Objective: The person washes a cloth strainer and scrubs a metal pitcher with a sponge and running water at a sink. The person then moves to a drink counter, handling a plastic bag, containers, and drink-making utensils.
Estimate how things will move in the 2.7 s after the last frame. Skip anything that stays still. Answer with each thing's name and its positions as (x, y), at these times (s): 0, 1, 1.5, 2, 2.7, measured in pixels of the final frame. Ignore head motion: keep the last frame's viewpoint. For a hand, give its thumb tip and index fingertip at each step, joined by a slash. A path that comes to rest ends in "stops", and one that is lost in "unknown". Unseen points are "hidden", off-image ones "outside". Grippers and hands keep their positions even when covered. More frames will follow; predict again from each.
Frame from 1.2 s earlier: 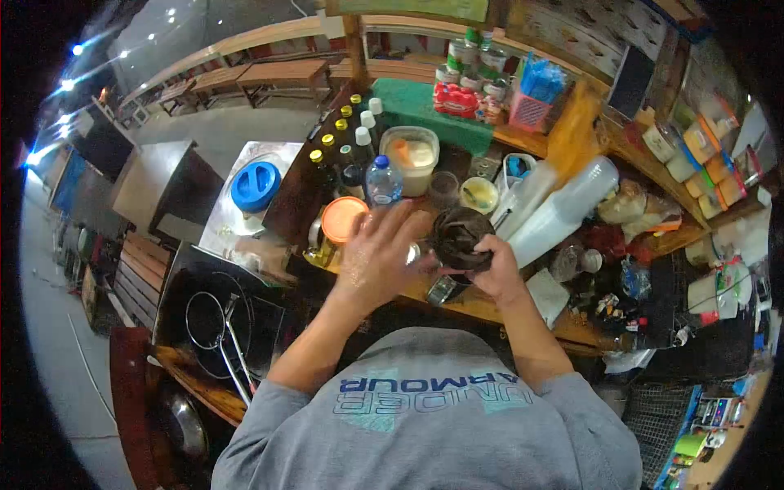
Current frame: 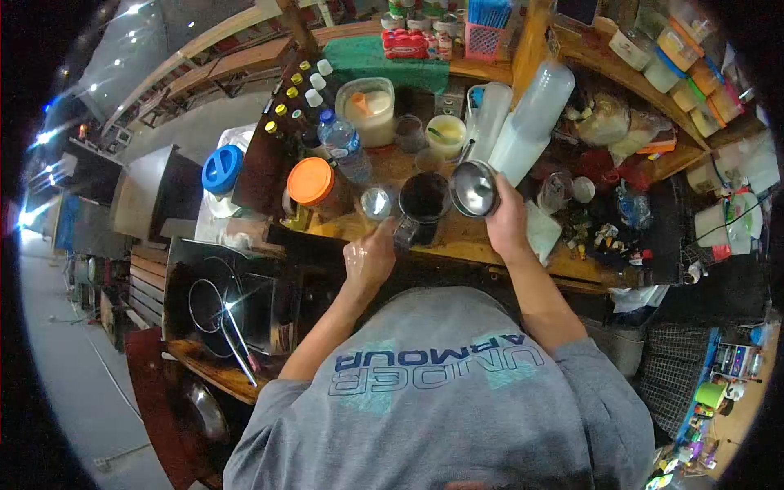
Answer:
clear pitcher with handle: (423, 208) (417, 223) (416, 234) (356, 118) (342, 19)
round metal pitcher lid: (473, 189) (413, 198) (411, 204) (315, 63) outside
left hand: (385, 231)/(389, 220) (390, 237)/(391, 225) (395, 245)/(398, 255) (320, 118)/(335, 127) (365, 7)/(368, 11)
right hand: (500, 172)/(482, 164) (409, 215)/(412, 169) (407, 223)/(413, 170) (500, 184)/(492, 184) (538, 271)/(540, 270)

